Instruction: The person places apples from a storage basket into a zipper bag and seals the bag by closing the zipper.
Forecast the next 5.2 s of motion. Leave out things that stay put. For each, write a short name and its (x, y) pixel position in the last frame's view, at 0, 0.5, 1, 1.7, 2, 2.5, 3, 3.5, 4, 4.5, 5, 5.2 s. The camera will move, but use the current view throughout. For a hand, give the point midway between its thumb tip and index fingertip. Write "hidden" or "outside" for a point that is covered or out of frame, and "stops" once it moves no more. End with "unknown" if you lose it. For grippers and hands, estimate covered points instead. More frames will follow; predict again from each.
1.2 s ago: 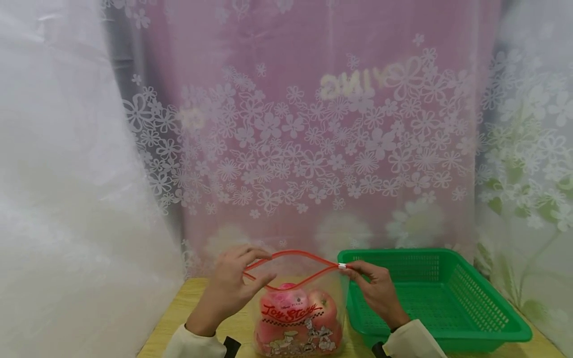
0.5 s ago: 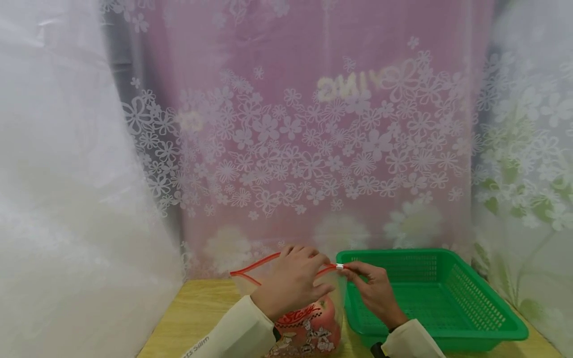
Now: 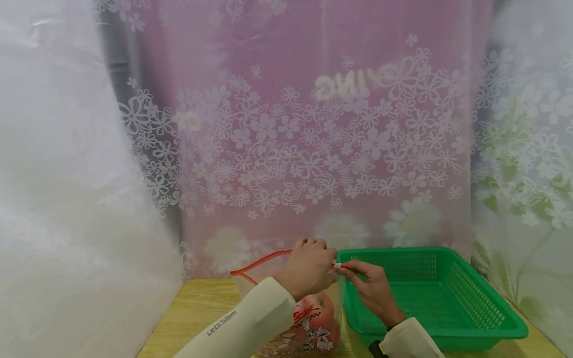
left hand: (341, 269) (344, 269) (344, 268) (344, 269) (344, 270) (334, 272) (322, 273) (305, 274) (287, 275) (267, 277) (250, 278) (243, 278)

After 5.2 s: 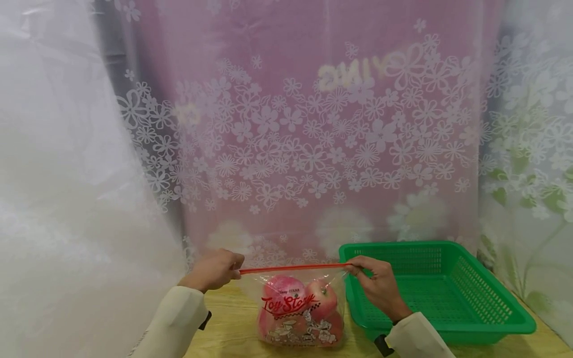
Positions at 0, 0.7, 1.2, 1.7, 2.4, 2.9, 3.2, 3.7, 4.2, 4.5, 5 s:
clear Toy Story zipper bag with apples: (297, 305) (296, 306) (296, 307) (292, 315) (288, 329) (288, 316) (290, 313) stops
left hand: (246, 275) (242, 277) (244, 276) (241, 273) (236, 288) (245, 270) (249, 269) (256, 271) (260, 276) stops
right hand: (350, 267) (350, 267) (351, 268) (352, 272) (355, 285) (345, 268) (341, 265) (338, 264) (337, 262) stops

